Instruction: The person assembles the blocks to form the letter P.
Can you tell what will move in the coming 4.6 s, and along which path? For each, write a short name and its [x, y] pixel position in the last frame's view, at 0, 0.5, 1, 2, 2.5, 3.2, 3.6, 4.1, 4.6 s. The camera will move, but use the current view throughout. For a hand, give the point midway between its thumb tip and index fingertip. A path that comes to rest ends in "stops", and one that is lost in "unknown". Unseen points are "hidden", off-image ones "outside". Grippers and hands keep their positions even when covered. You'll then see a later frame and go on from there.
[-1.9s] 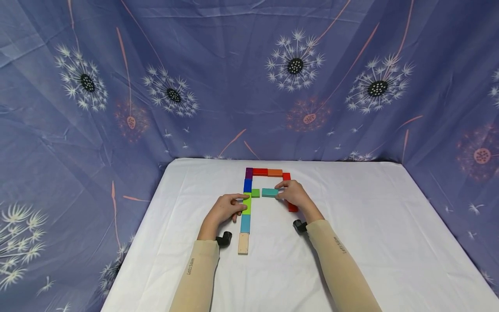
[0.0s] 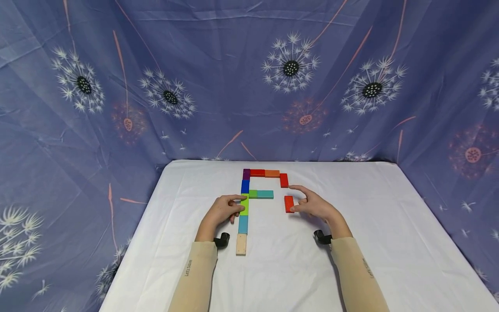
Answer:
red rectangular block: [289, 204] [289, 204] [289, 204] [287, 196] [284, 194] stops

